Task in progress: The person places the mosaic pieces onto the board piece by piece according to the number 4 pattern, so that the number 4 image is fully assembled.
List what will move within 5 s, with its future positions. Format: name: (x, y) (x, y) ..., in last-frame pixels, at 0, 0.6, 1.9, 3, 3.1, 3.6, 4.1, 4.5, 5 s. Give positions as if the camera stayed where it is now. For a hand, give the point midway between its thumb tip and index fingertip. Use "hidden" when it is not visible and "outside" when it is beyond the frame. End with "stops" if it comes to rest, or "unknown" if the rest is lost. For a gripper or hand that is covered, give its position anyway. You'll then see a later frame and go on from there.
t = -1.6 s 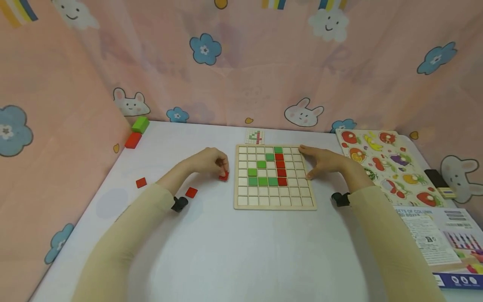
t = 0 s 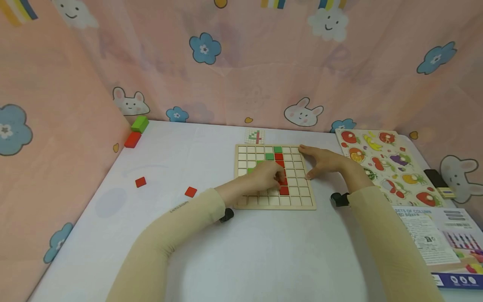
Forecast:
red square mosaic tile: (191, 192) (192, 192) (285, 195) (285, 200) stops
red square mosaic tile: (140, 182) (140, 182) (140, 182) (140, 182) (140, 182) (140, 182) (165, 166) (231, 156) (291, 175)
left hand: (282, 185) (201, 193) (289, 197) (197, 159) (175, 162) (143, 181) (166, 164) (231, 155) (292, 172)

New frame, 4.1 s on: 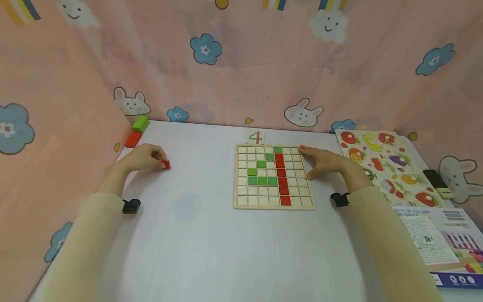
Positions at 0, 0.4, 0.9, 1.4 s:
red square mosaic tile: (166, 165) (231, 156) (291, 175) (293, 181)
left hand: (166, 163) (231, 155) (292, 172) (295, 178)

